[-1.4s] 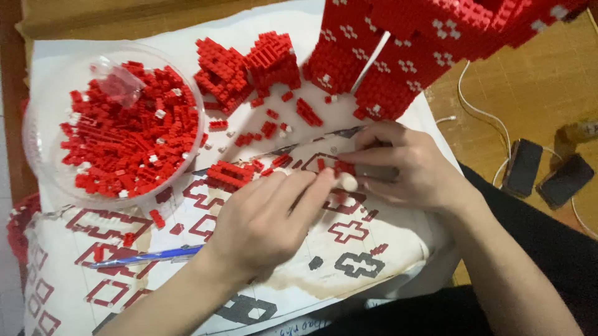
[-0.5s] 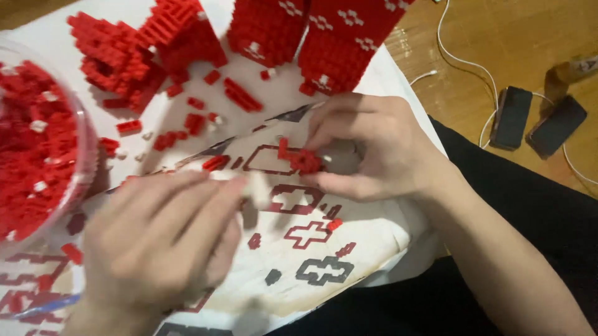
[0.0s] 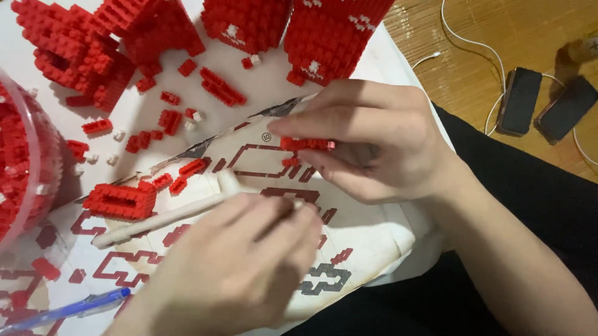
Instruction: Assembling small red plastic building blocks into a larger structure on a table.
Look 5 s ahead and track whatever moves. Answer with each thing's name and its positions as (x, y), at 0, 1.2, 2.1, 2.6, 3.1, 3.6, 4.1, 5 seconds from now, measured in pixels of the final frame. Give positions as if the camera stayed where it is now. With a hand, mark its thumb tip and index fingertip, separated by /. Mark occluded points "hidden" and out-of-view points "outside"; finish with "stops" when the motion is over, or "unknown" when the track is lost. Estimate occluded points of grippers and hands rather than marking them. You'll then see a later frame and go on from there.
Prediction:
small red ring-shaped block assembly: (307, 145) (289, 123) (283, 124) (268, 129) (265, 125) (266, 127) (273, 133) (254, 143)
small red brick: hidden hidden (227, 163) (226, 157) (229, 157) (239, 159) (237, 170) (211, 212)
left hand: (305, 243)/(314, 223) (160, 186)/(185, 179) (234, 182)/(222, 138) (236, 179)/(219, 141) (233, 172)/(217, 142) (246, 175)/(226, 145) (239, 178)/(221, 152) (195, 206)/(174, 208)
right hand: (300, 149)/(282, 129) (326, 139)/(321, 107) (302, 165)/(313, 146) (303, 167)/(311, 145) (296, 166)/(309, 148) (280, 177)/(311, 147) (295, 182)/(318, 150) (294, 190)/(285, 152)

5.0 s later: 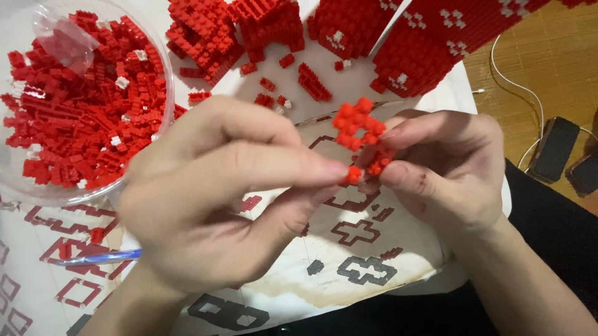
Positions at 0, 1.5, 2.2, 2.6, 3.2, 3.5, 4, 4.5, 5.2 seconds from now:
small red ring-shaped block assembly: (362, 133) (355, 166) (353, 165) (346, 152) (314, 142) (324, 142) (317, 136) (329, 145) (392, 144)
left hand: (333, 170)/(330, 166) (343, 204)/(340, 202) (340, 202)/(344, 188) (334, 200)/(340, 180) (302, 147)/(307, 107) (320, 181)/(321, 109) (305, 154)/(312, 106) (329, 163)/(304, 101) (346, 201)/(321, 115)
right hand: (389, 177)/(388, 144) (374, 192)/(362, 162) (368, 189)/(360, 160) (366, 182)/(360, 148) (334, 167)/(346, 135) (347, 163)/(363, 137) (339, 158)/(353, 132) (343, 179)/(357, 107) (411, 168)/(379, 119)

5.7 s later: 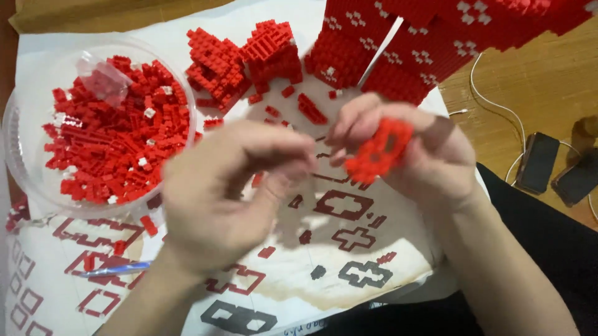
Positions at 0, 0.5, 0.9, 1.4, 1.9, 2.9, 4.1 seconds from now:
small red ring-shaped block assembly: (379, 151) (424, 99) (423, 91) (340, 158) (325, 163) (323, 159) (327, 167)
small red brick: hidden hidden hidden (305, 140) (321, 146) (321, 141) (320, 147)
left hand: (306, 163)/(306, 156) (342, 198)/(369, 166) (281, 154)/(328, 157) (307, 143)/(313, 115) (303, 148)/(318, 129) (307, 139)/(317, 123) (311, 148)/(317, 132)
right hand: (398, 146)/(359, 142) (458, 83)/(406, 96) (462, 86)/(396, 67) (361, 155)/(336, 140) (338, 156)/(321, 142) (338, 150)/(329, 132) (334, 152)/(314, 148)

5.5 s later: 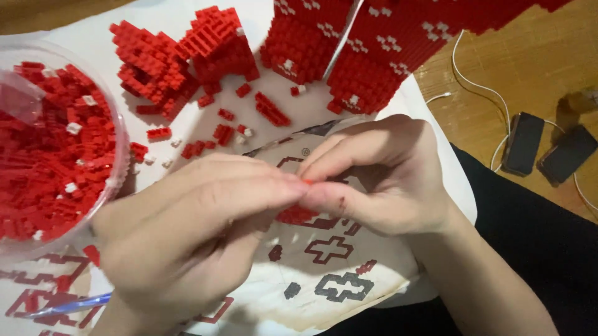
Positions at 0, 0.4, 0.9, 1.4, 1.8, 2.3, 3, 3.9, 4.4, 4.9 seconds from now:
small red ring-shaped block assembly: (299, 207) (320, 175) (315, 198) (326, 211) (328, 199) (323, 177) (321, 198) stops
long red brick strip: (272, 109) (272, 109) (272, 109) (272, 109) (272, 109) (272, 109) (257, 104) (278, 142) (260, 123) hidden
narrow red brick: hidden hidden hidden hidden hidden hidden hidden hidden (28, 165) outside
left hand: (289, 185)/(298, 184) (311, 218)/(305, 165) (309, 229)/(273, 193) (316, 231)/(304, 206) (257, 187)/(262, 165) (145, 139)/(210, 123) (53, 119)/(61, 98) outside (31, 172)/(59, 143) outside
right hand: (302, 198)/(298, 184) (336, 150)/(332, 153) (322, 182)/(322, 189) (326, 200)/(341, 209) (325, 184)/(366, 189) (300, 177)/(290, 151) (265, 116)/(243, 97) (287, 136)/(272, 126) (283, 97)/(236, 94) (245, 116)/(224, 107)

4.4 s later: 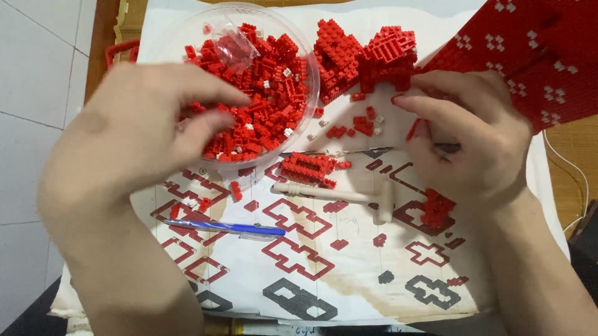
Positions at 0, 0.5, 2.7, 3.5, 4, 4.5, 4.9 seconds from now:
narrow red brick: (222, 110) (213, 73) (323, 145) (379, 138) (419, 162) hidden hidden
short red brick piece: hidden hidden (435, 136) (431, 159) (427, 163) (423, 164) (414, 167)
left hand: (224, 116)/(245, 101) (218, 81)/(234, 67) (283, 118)/(292, 114) (410, 164)/(401, 132) (433, 175)/(427, 147) (427, 154)/(420, 148) (427, 145)/(420, 151)
right hand: (436, 114)/(402, 102) (408, 121)/(399, 109) (439, 149)/(436, 117) (440, 173)/(432, 152) (439, 179)/(428, 154) (430, 178)/(418, 161) (425, 175)/(413, 156)

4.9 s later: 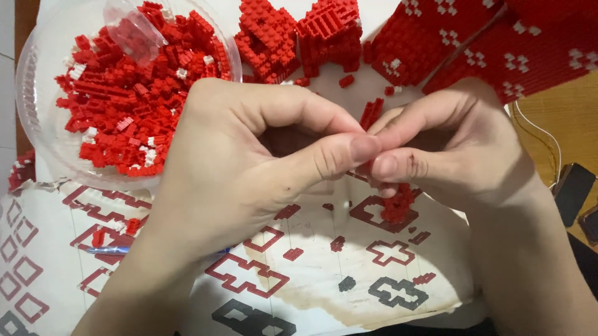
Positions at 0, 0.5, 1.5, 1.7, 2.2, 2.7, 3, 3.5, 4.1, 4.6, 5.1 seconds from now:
short red brick piece: (364, 168) (368, 155) (381, 172) (378, 175) (374, 173) (373, 173) (373, 169) (351, 161) (409, 56) (427, 56) (419, 59)
left hand: (373, 142)/(368, 149) (403, 138)/(394, 138) (387, 152)/(380, 153) (386, 152)/(377, 156) (386, 149)/(375, 153) (371, 156)/(371, 152) (364, 162)/(371, 155) (356, 172)/(374, 163) (290, 192)/(312, 177) (308, 159)/(327, 159) (288, 84)/(276, 92)
right hand: (381, 174)/(366, 152) (376, 169)/(369, 145) (396, 182)/(389, 163) (395, 180)/(387, 163) (387, 175)/(379, 160) (386, 172)/(378, 154) (389, 166)/(377, 153) (359, 169)/(357, 140) (378, 116)/(381, 88) (394, 91)/(403, 55) (410, 70)/(419, 31)

